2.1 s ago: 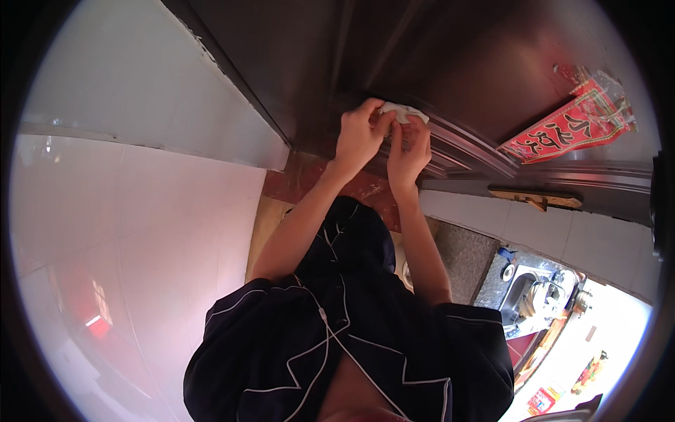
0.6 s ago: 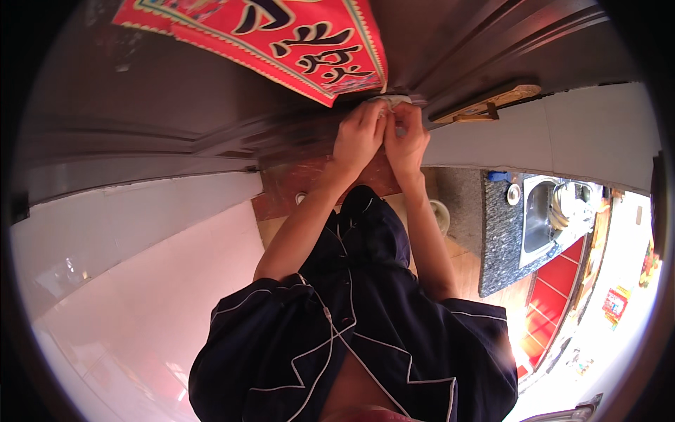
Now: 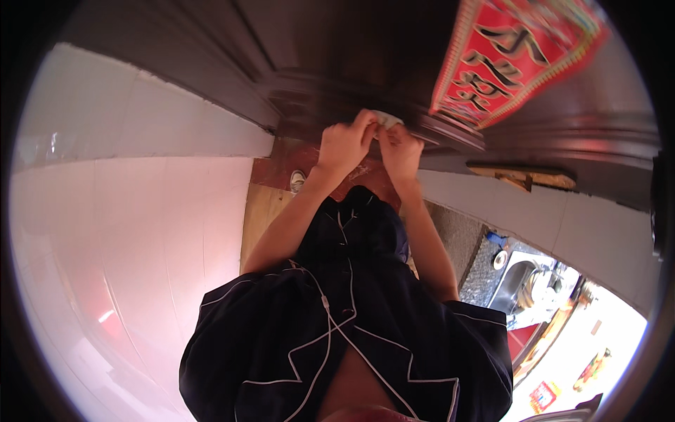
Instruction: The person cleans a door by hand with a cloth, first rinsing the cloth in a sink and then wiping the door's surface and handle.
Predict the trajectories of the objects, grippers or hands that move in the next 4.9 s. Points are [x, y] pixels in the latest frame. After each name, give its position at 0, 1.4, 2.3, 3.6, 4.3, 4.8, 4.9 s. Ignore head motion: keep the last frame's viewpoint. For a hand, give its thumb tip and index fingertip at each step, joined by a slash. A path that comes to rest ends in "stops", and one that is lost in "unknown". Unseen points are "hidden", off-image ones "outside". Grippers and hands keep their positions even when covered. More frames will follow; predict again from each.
white cleaning cloth: [386, 119] [346, 119] [396, 131] [250, 103] [323, 158] [370, 291] [373, 311]
left hand: [372, 126]/[369, 121] [340, 122]/[338, 120] [389, 132]/[384, 133] [245, 110]/[247, 107] [311, 147]/[317, 142] [379, 281]/[378, 279] [382, 304]/[382, 302]
right hand: [381, 126]/[387, 132] [349, 124]/[352, 127] [396, 136]/[401, 139] [250, 108]/[255, 109] [313, 176]/[319, 181] [361, 298]/[360, 296] [363, 316]/[361, 314]

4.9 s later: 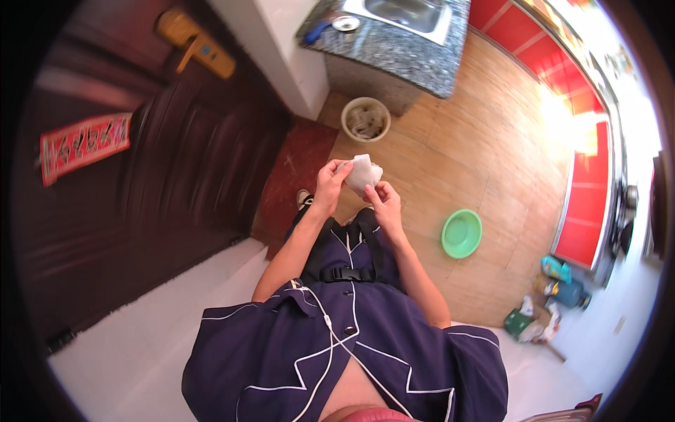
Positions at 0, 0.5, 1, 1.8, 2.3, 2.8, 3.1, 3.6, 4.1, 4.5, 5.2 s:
white cleaning cloth: [362, 174] [463, 180] [510, 121] [508, 53] [472, 24] [435, 3] [430, 1] [410, 3] [404, 2] stops
left hand: [349, 164]/[351, 164] [468, 178]/[466, 172] [514, 111]/[508, 108] [509, 48]/[507, 48] [461, 18]/[460, 21] outside/[430, 9] outside/[420, 3] [403, 3]/[408, 9] [394, 2]/[399, 5] [394, 5]/[397, 6] [391, 7]/[391, 12]
right hand: [367, 187]/[368, 189] [458, 191]/[457, 185] [510, 137]/[510, 136] [512, 60]/[510, 62] [471, 17]/[467, 18] outside unknown

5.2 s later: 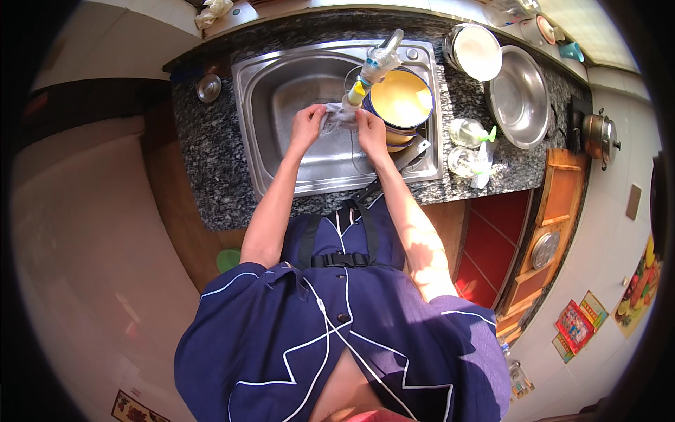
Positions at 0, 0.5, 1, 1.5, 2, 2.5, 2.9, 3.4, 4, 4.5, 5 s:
left hand: [322, 105]/[325, 107] [327, 117]/[325, 119] [321, 113]/[319, 120] [320, 109]/[329, 107] [304, 107]/[305, 110] [326, 112]/[335, 108] [338, 117]/[339, 107] [329, 110]/[337, 106] [326, 119]/[327, 106] [320, 119]/[320, 108] [316, 114]/[319, 101]
right hand: [357, 109]/[355, 118] [358, 107]/[364, 106] [359, 106]/[362, 105] [342, 137]/[350, 124] [350, 102]/[351, 95] [347, 134]/[353, 121] [361, 106]/[352, 99] [358, 103]/[350, 96] [346, 112]/[341, 101] [344, 126]/[350, 112] [336, 128]/[343, 118]

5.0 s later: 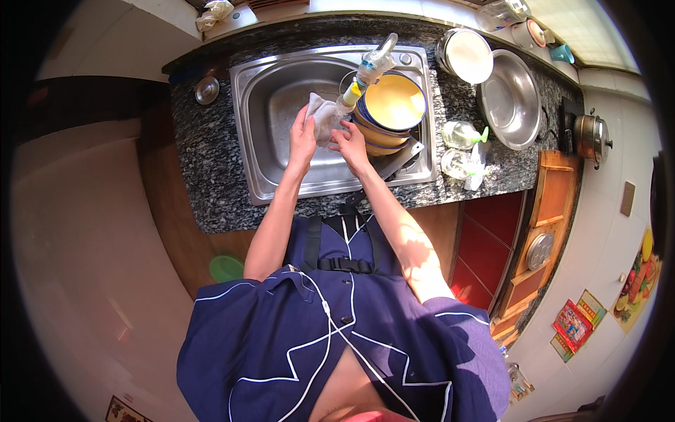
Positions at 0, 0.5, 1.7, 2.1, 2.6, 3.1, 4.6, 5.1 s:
white cleaning cloth: [325, 119] [321, 121] [324, 123] [329, 121] [333, 130] [335, 124] [328, 121] [321, 149]
left hand: [313, 116]/[315, 104] [312, 118]/[316, 105] [303, 119]/[312, 112] [293, 120]/[315, 113] [314, 116]/[328, 116] [328, 120]/[321, 104] [320, 111]/[332, 107] [310, 128]/[316, 128]
right hand: [332, 131]/[339, 122] [334, 133]/[331, 135] [337, 125]/[343, 120] [342, 120]/[343, 111] [346, 126]/[350, 117] [351, 120]/[353, 108] [376, 76]/[372, 70] [316, 141]/[315, 152]

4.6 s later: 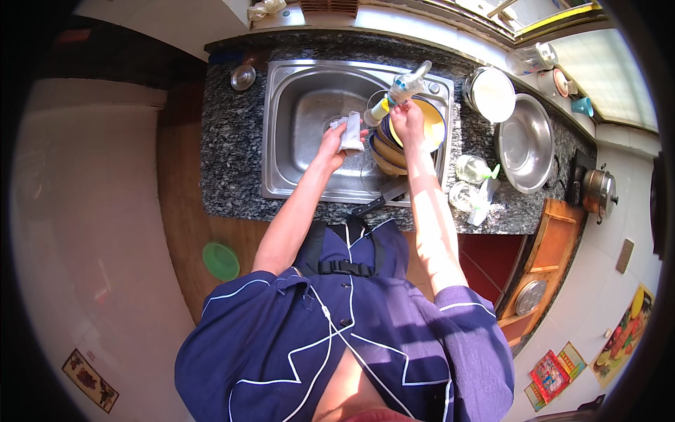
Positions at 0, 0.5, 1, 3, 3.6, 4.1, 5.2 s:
white cleaning cloth: [350, 132] [338, 157] [347, 159] [235, 237] [173, 239] [137, 199] [113, 129]
left hand: [345, 121]/[357, 120] [333, 135]/[338, 136] [338, 151]/[330, 157] [239, 241]/[236, 238] [176, 244]/[176, 242] [132, 207]/[148, 202] [110, 132]/[114, 127]
right hand: [403, 99]/[401, 93] [336, 148]/[333, 159] [341, 153]/[340, 151] [238, 239]/[237, 229] [175, 239]/[171, 232] [136, 195]/[130, 193] [114, 128]/[116, 135]

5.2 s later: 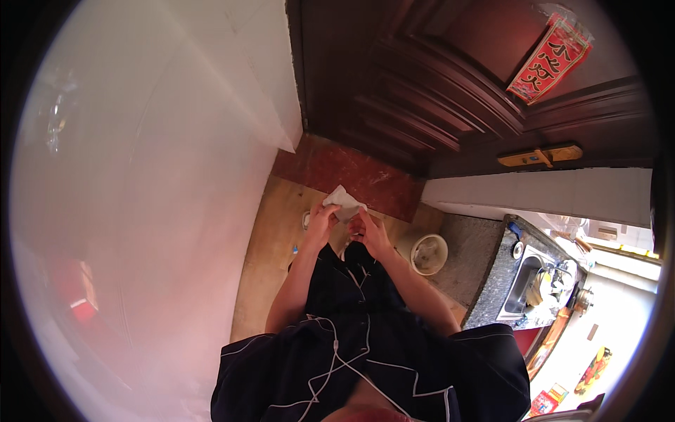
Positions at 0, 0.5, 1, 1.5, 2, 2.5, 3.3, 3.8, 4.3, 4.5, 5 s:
white cleaning cloth: [343, 203] [340, 153] [342, 89] [334, 89] [334, 97] [317, 74] [366, 79] [364, 103] [404, 107] [371, 93] [342, 115]
left hand: [337, 206]/[338, 198] [330, 163]/[326, 154] [329, 97]/[322, 90] [329, 94]/[325, 91] [327, 99]/[325, 98] [312, 77]/[309, 78] [363, 82]/[357, 82] [361, 104]/[358, 105] [400, 111]/[397, 110] [369, 98]/[367, 98] [338, 118]/[338, 116]
right hand: [361, 210]/[354, 220] [349, 155]/[349, 160] [346, 93]/[346, 99] [335, 92]/[337, 97] [334, 99]/[335, 102] [320, 79]/[322, 81] [371, 82]/[370, 90] [367, 107]/[368, 112] [409, 112]/[415, 113] [379, 98]/[384, 97] [348, 118]/[351, 116]

